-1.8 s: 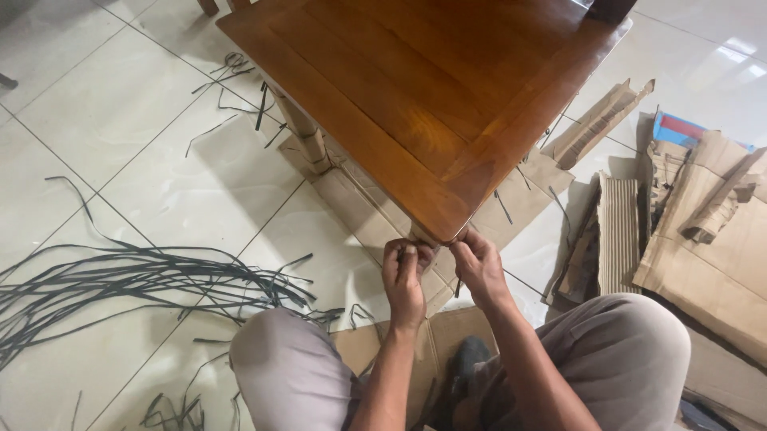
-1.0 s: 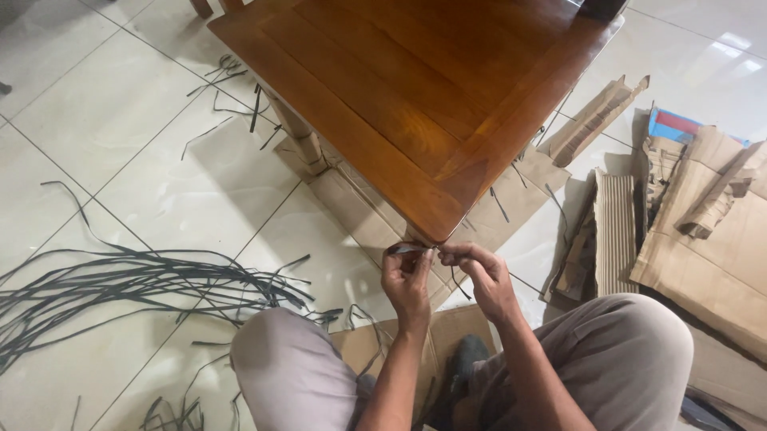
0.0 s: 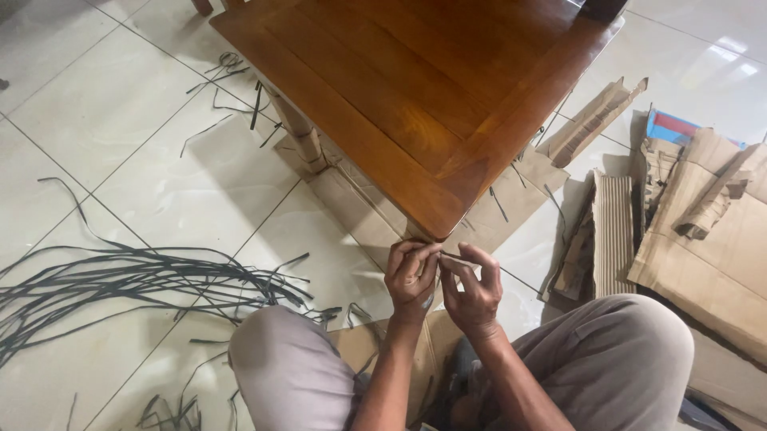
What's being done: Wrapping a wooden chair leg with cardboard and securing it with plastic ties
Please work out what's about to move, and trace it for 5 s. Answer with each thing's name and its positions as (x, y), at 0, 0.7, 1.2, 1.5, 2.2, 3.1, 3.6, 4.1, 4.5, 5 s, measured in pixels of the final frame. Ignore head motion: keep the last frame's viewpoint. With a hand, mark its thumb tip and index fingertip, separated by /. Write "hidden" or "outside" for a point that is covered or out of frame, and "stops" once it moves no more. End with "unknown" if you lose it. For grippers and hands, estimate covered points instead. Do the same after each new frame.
left hand: (436, 248)/(440, 245) (435, 249)/(439, 249) (433, 248)/(435, 251) (431, 249)/(432, 251) (427, 263)/(426, 253) (419, 256)/(420, 252) (421, 251)/(417, 248) (420, 245)/(420, 245) (412, 241)/(415, 241) (414, 243)/(408, 240)
right hand: (447, 261)/(443, 261) (444, 250)/(449, 251) (445, 252)/(441, 249) (445, 256)/(438, 248) (443, 260)/(431, 254) (451, 248)/(447, 246) (453, 247)/(452, 239) (450, 250)/(451, 255) (454, 251)/(457, 259) (463, 250)/(461, 255)

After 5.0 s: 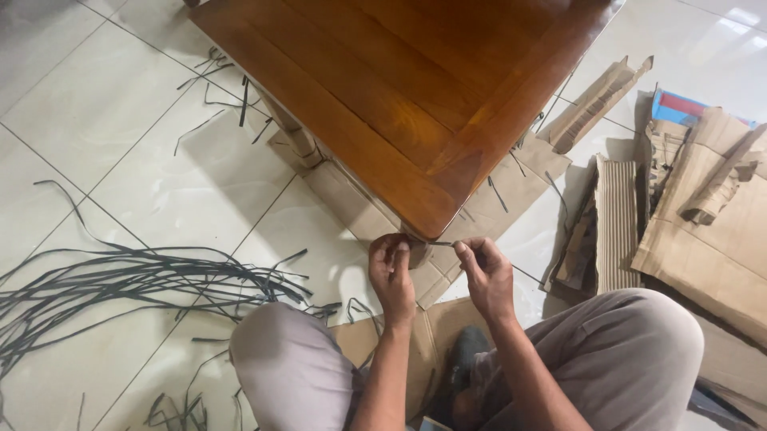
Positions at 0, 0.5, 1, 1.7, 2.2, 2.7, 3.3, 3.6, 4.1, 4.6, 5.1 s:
thin black plastic tie: hidden hidden hidden hidden (376, 318) (380, 284) (382, 291) (404, 274) (439, 216) (403, 205) (399, 225)
left hand: (406, 241)/(401, 238) (424, 261)/(400, 227) (413, 260)/(399, 228) (320, 291)/(307, 284) (309, 304)/(303, 300) (343, 301)/(345, 299) (384, 286)/(384, 286) (385, 272)/(384, 270) (391, 216)/(390, 214) (403, 209)/(404, 213) (389, 225)/(391, 229)
right hand: (458, 246)/(456, 252) (437, 271)/(435, 242) (430, 275)/(438, 243) (392, 322)/(387, 315) (382, 326)/(389, 319) (383, 290)/(383, 291) (384, 295)/(391, 304) (423, 277)/(427, 285) (485, 210)/(484, 217) (438, 184)/(441, 192) (439, 218)/(447, 227)

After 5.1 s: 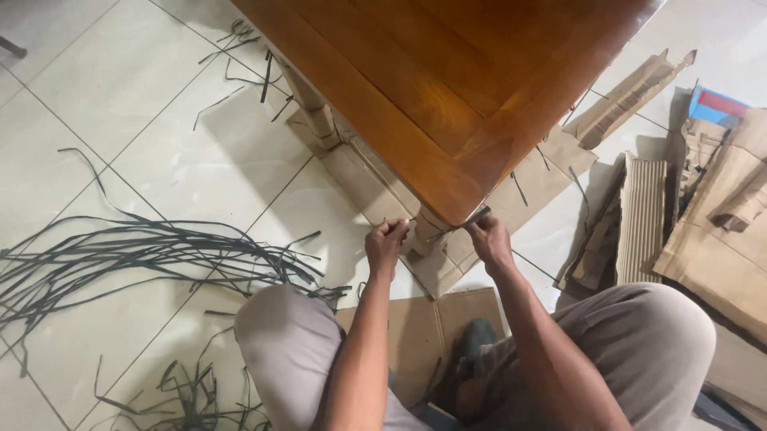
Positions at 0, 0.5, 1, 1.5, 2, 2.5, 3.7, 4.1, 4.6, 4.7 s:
thin black plastic tie: (415, 223) (437, 248) (431, 253) (432, 258) (433, 264) (427, 260) (427, 254) stops
left hand: (405, 222)/(407, 226) (417, 251)/(416, 257) (427, 253)/(427, 254) (432, 259)/(431, 258) (432, 265)/(430, 259) (428, 270)/(429, 262) (423, 255)/(420, 257) (422, 250)/(426, 251) (428, 259)/(428, 254) (426, 262)/(428, 252)
right hand: (456, 218)/(464, 228) (457, 248)/(454, 256) (437, 260)/(436, 259) (430, 270)/(430, 270) (434, 274)/(432, 274) (424, 257)/(426, 262) (428, 261)/(430, 260) (431, 259)/(431, 261) stops

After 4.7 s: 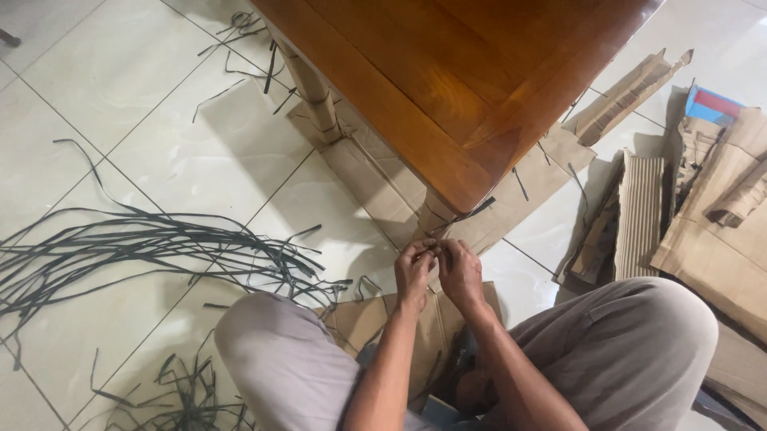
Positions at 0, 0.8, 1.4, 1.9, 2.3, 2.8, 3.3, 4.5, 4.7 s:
left hand: (432, 253)/(434, 243) (426, 249)/(426, 251) (423, 238)/(419, 239) (423, 242)/(426, 244) (421, 239)/(425, 242) (424, 246)/(429, 249) (430, 247)/(435, 249) (435, 241)/(431, 241) (434, 241)/(431, 241)
right hand: (441, 253)/(439, 248) (446, 249)/(445, 244) (453, 242)/(453, 245) (454, 242)/(455, 243) (454, 242)/(454, 243) (448, 248)/(448, 249) (440, 247)/(437, 244) stops

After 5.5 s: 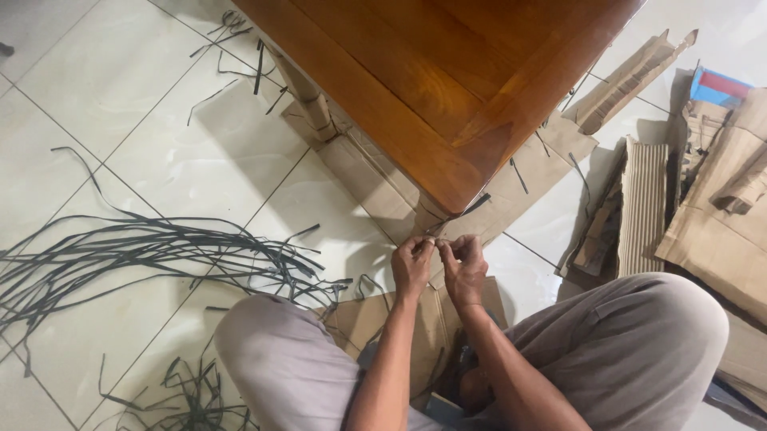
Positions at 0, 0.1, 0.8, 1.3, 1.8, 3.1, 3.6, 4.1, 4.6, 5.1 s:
left hand: (433, 243)/(434, 242) (434, 243)/(433, 242) (433, 245)/(432, 244) (430, 244)/(427, 245) (429, 246)/(431, 243) (433, 241)/(434, 239) (428, 238)/(430, 238) (427, 237)/(428, 239) (425, 239)/(426, 237) (383, 246)/(385, 241)
right hand: (441, 243)/(452, 246) (442, 242)/(450, 247) (439, 245)/(436, 241) (438, 246)/(436, 241) (438, 246)/(436, 244) (440, 244)/(440, 242) (446, 244)/(448, 242) (451, 249)/(451, 252) (440, 266)/(442, 268) (436, 291)/(431, 286)

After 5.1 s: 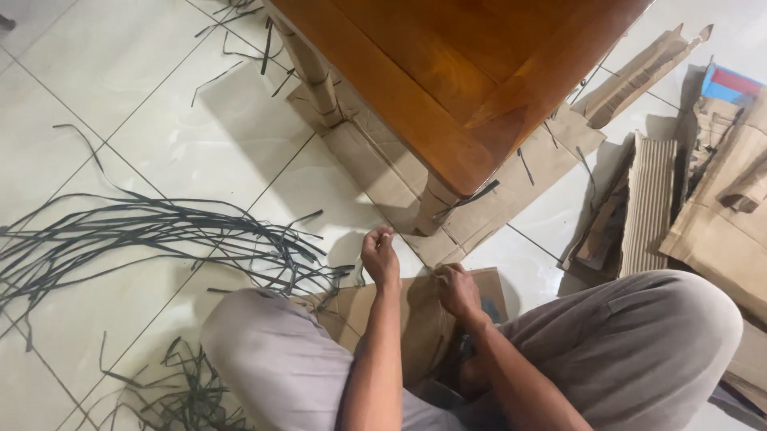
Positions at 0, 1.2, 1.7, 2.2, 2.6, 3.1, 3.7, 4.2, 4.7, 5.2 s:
short bent plastic tie scrap: (361, 273) (332, 272) (284, 283) (204, 350) hidden hidden hidden hidden hidden hidden
long black plastic tie: hidden hidden hidden (324, 328) (324, 328) (329, 280) (384, 259) (422, 254) (482, 207) hidden
left hand: (387, 233)/(389, 228) (358, 279)/(349, 276) (310, 292)/(301, 286) (259, 339)/(251, 337) (297, 334)/(297, 336) (356, 314)/(353, 312) (378, 273)/(385, 264) (396, 242)/(398, 242) (418, 189)/(421, 193) (427, 216)/(430, 205)
right hand: (438, 280)/(433, 275) (370, 272)/(366, 276) (361, 299)/(366, 298) (349, 313)/(352, 309) (353, 315)/(357, 311) (337, 264)/(333, 268) (393, 262)/(394, 277) (447, 261)/(445, 267) (498, 210)/(494, 211) (454, 208)/(453, 208)

